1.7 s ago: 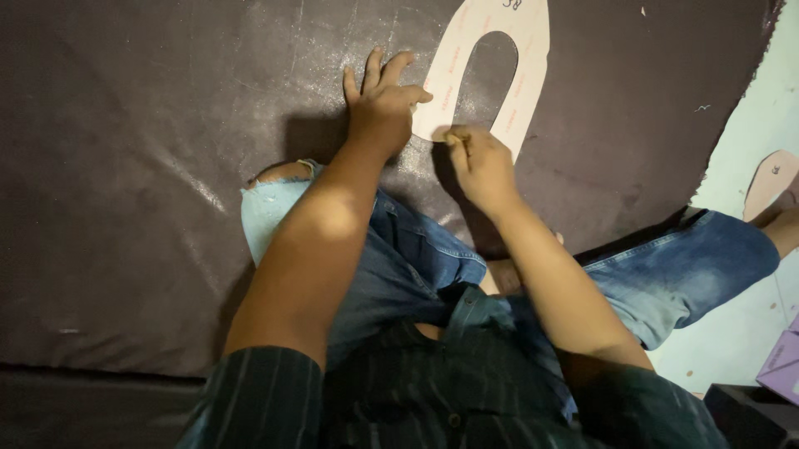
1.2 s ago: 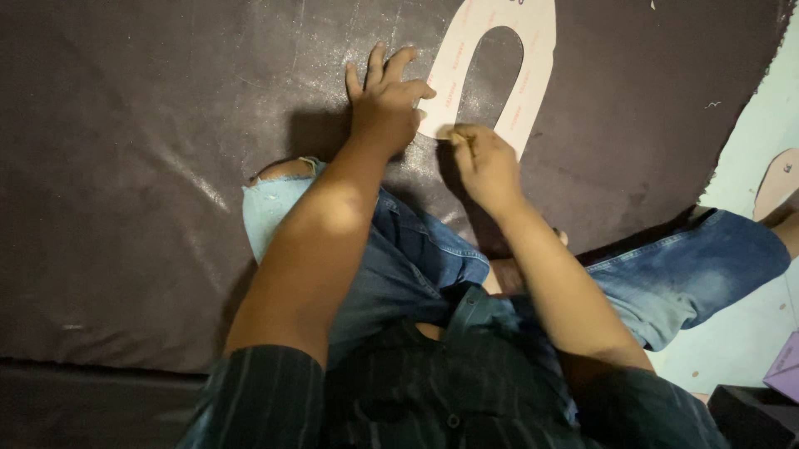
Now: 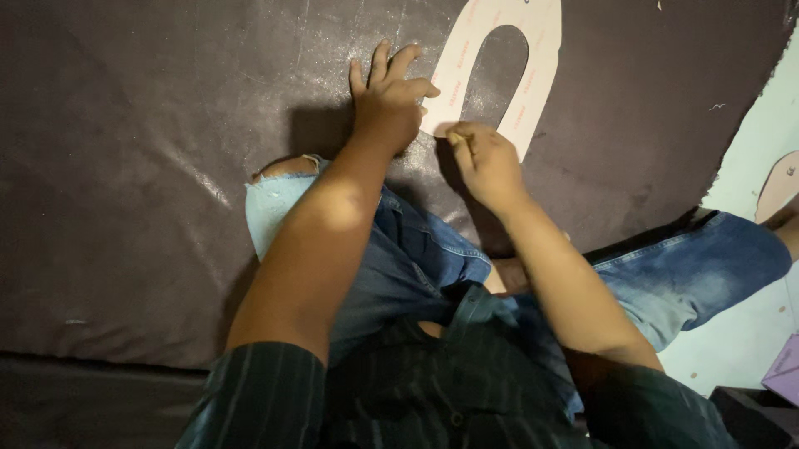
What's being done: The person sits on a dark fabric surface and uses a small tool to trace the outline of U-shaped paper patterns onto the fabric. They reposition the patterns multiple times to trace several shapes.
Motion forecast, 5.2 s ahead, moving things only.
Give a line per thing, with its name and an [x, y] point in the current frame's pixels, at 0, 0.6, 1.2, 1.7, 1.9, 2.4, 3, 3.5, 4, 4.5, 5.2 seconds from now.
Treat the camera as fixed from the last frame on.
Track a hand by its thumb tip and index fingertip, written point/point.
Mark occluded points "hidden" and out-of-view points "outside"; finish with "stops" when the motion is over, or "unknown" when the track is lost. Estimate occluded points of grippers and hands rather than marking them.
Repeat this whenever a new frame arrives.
U-shaped paper pattern marked 38: [512, 14] [512, 14] [512, 14] outside outside outside outside outside outside outside outside
small thin tracing tool: [452, 137] [446, 72] [417, 45] [348, 19] outside [373, 12] [412, 82] [401, 84] [345, 90] [304, 114] [293, 113]
left hand: [421, 113]/[435, 100] [389, 75]/[407, 61] [411, 128]/[416, 103] [357, 145]/[359, 119] [344, 120]/[342, 85] [295, 36]/[283, 26] outside outside outside outside outside
right hand: [456, 138]/[458, 133] [448, 79]/[450, 73] [414, 45]/[413, 41] [345, 10]/[348, 14] outside [380, 85]/[377, 59] [401, 76]/[387, 71] [384, 79]/[377, 80] [331, 86]/[318, 104] [296, 120]/[295, 109] [281, 112]/[279, 110]

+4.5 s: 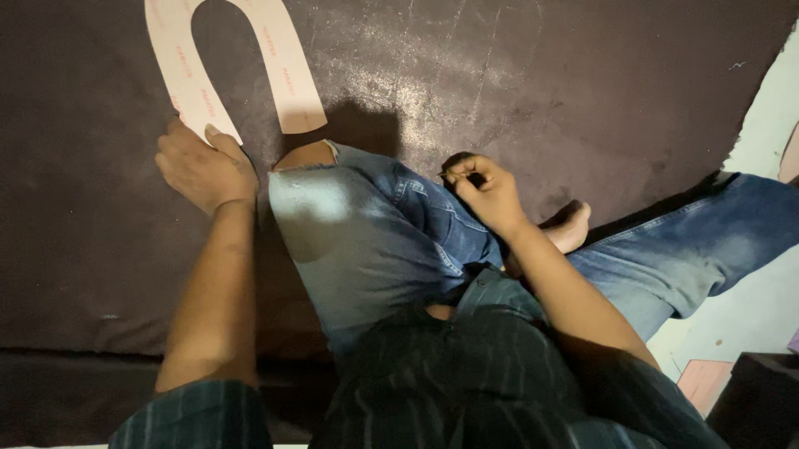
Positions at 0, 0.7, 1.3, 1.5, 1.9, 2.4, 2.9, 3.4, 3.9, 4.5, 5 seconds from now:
U-shaped paper pattern marked 38: [172, 37] [182, 33] [186, 32] [187, 29] outside outside outside outside outside outside outside
small thin tracing tool: [464, 176] [462, 177] [465, 174] [467, 170] [541, 40] outside outside outside outside outside [570, 109]
left hand: [215, 129]/[184, 123] [218, 126]/[182, 115] [221, 126]/[189, 117] [222, 127]/[188, 114] [206, 127]/[177, 124] [213, 145]/[188, 153] [216, 153]/[190, 158] [221, 154]/[196, 161] [225, 149]/[194, 151] [230, 147]/[210, 154] [209, 122]/[191, 117]
right hand: [457, 180]/[457, 171] [450, 177]/[449, 176] [452, 175]/[453, 174] [453, 171]/[454, 170] [538, 30]/[541, 29] outside outside outside outside outside [567, 104]/[554, 87]

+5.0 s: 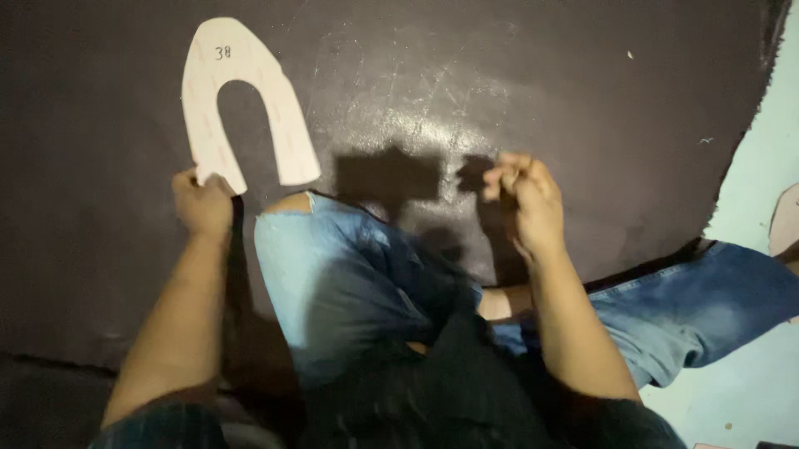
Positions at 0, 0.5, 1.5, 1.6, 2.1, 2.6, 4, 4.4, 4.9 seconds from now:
U-shaped paper pattern marked 38: [231, 66] [366, 65] [326, 29] outside [172, 29] [295, 31] [195, 34] [125, 124] [202, 40]
small thin tracing tool: [514, 178] hidden hidden [476, 242] [451, 248] [449, 241] [564, 197] stops
left hand: [213, 175]/[200, 170] [317, 167]/[308, 149] [298, 147]/[291, 134] [270, 140]/[261, 132] [261, 148]/[252, 140] [283, 144]/[278, 133] [239, 142]/[233, 133] [205, 159]/[199, 157] [232, 152]/[228, 143]
right hand: [511, 174]/[500, 159] outside [498, 286]/[497, 267] [459, 249]/[458, 236] [437, 256]/[442, 246] [434, 254]/[441, 244] [550, 198]/[560, 198] stops

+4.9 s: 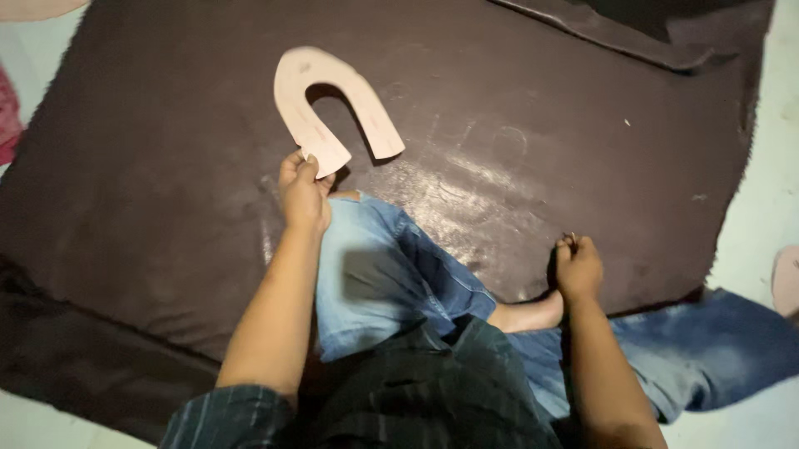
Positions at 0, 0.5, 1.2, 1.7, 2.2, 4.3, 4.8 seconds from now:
U-shaped paper pattern marked 38: [312, 74] [474, 109] [493, 165] [396, 66] [181, 75] [118, 87] [174, 92]
left hand: [311, 155]/[309, 148] [389, 174]/[392, 161] [427, 198]/[431, 182] [362, 146]/[354, 130] [186, 146]/[172, 136] [142, 157]/[127, 150] [145, 165]/[132, 163]
right hand: [561, 239]/[569, 240] [562, 240]/[571, 240] [565, 238]/[575, 241] [563, 239]/[573, 241] [576, 246]/[586, 243] unknown

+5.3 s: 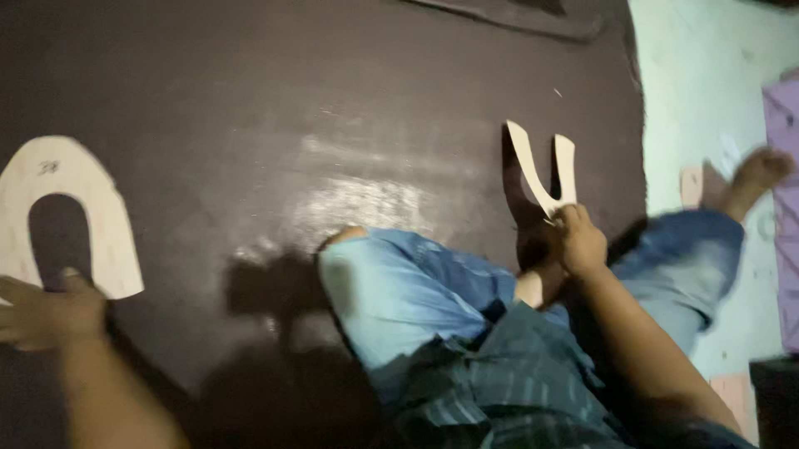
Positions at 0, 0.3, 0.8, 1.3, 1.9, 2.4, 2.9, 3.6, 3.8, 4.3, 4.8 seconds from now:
U-shaped paper pattern marked 38: [189, 232] [302, 263] stops
U-shaped paper pattern marked 37: [554, 206] [553, 203] [523, 223] [523, 223] [518, 227] [601, 213] [542, 232] [533, 231] stops
small thin tracing tool: [552, 221] [553, 226] [556, 235] [547, 236] [549, 215] [637, 232] [582, 228] [576, 220] [576, 216] [571, 215] [578, 217]
right hand: [551, 227]/[557, 216] [545, 225]/[552, 211] [561, 234]/[569, 230] [536, 241]/[555, 220] [531, 221]/[544, 216] [620, 218]/[620, 219] [564, 226]/[566, 222] [559, 224]/[568, 210] [559, 223]/[567, 207] [558, 222]/[564, 205] [569, 217]/[566, 204]

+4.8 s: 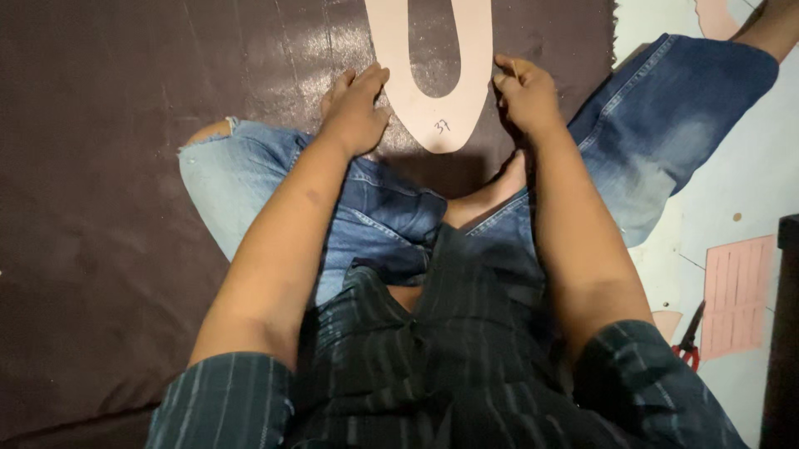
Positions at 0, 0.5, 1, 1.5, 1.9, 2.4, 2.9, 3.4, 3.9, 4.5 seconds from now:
small thin tracing tool: [512, 71] [537, 78] [521, 69] [519, 72] [515, 75] [502, 76] [501, 75] [500, 78] [504, 82] [502, 85]
left hand: [390, 113]/[388, 70] [393, 80]/[392, 61] [388, 77]/[384, 58] [387, 79]/[384, 65] [390, 64]/[393, 60] [389, 65]/[394, 63] [388, 70]/[390, 63] [388, 78]/[388, 59] [375, 101]/[362, 66] [372, 109]/[383, 72]
right hand: [495, 74]/[495, 53] [526, 67]/[520, 54] [499, 71]/[494, 52] [501, 77]/[496, 55] [486, 82]/[493, 55] [472, 98]/[487, 61] [472, 96]/[485, 57] [470, 98]/[483, 60] [485, 89]/[482, 62] [478, 94]/[481, 65]

